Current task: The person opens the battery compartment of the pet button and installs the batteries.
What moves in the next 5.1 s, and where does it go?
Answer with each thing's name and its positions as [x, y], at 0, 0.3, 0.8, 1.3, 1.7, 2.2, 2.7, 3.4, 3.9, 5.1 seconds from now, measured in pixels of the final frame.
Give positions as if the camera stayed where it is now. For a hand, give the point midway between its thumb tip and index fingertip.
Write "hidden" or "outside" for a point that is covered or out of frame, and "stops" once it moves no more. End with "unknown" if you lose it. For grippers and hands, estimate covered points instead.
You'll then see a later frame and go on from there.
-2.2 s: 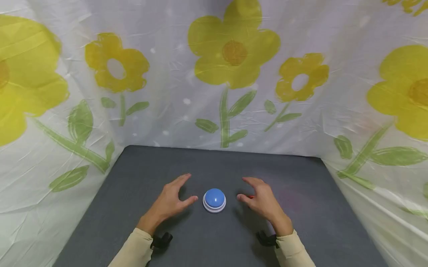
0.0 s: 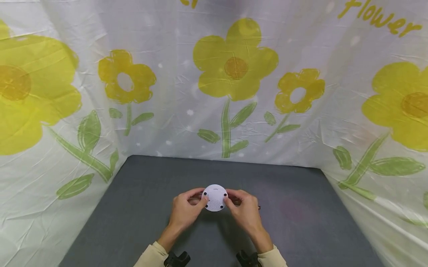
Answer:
blue and white pet button: [215, 198] [214, 202] [214, 208] stops
white battery cover: [215, 191] [214, 195] [213, 202] [214, 204] [214, 204] hidden hidden [212, 203] [225, 196] [276, 215]
left hand: [203, 194] [203, 200] [202, 208] stops
right hand: [220, 195] [220, 199] [220, 205] [220, 206] [220, 204] [212, 203] [210, 203] [208, 202] [223, 193] [274, 212]

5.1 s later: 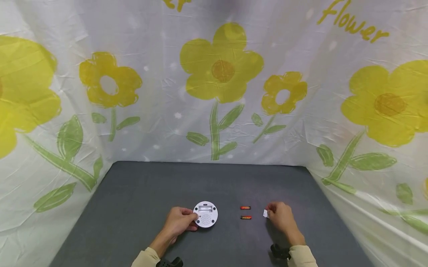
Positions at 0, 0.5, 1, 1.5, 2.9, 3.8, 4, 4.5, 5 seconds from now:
red and black battery: [245, 208] [245, 208] [244, 207] [242, 205] [205, 205] stops
right hand: [264, 211] [258, 205] [243, 207] [238, 206] [204, 205] stops

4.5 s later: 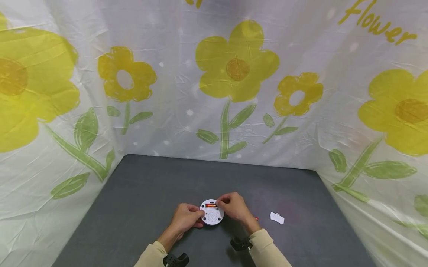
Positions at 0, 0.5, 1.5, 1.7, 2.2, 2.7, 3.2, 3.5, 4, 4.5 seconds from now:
red and black battery: [257, 219] [257, 219] [257, 219] [250, 219] [248, 217] [238, 205] [221, 199] [214, 203] [209, 208] [210, 208]
right hand: [212, 203] [215, 201] [247, 212] [247, 216] [244, 215] [234, 205] [217, 200] [209, 203] [205, 205] [205, 207]

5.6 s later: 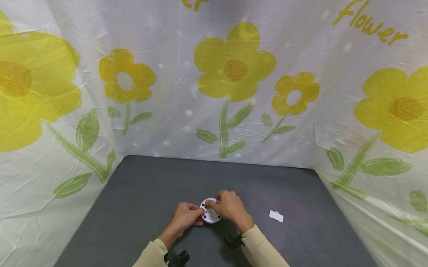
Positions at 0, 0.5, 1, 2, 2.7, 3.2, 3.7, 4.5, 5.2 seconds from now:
white battery cover: [276, 216] [276, 216] [276, 216] [276, 216] [274, 213] [272, 211] [273, 214] [256, 207] [229, 198]
right hand: [207, 202] [208, 204] [208, 203] [227, 198] [257, 203] [266, 211] [268, 214] [251, 208] [225, 198]

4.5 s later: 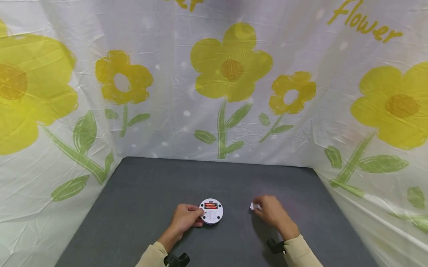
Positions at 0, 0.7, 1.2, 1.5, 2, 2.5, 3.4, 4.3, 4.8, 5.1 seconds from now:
white battery cover: [255, 206] [227, 198] [215, 198] [212, 200] [209, 203] stops
right hand: [250, 207] [224, 198] [210, 197] [206, 200] [204, 203] [205, 201] [210, 199] [210, 201] [218, 203] [219, 210]

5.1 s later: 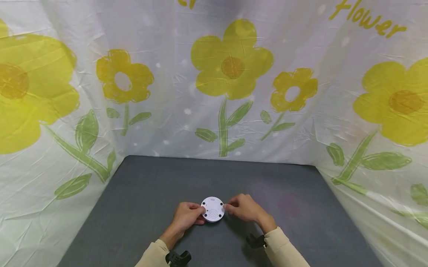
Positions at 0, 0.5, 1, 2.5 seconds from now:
left hand: [201, 209] [201, 208] [201, 198] [205, 201]

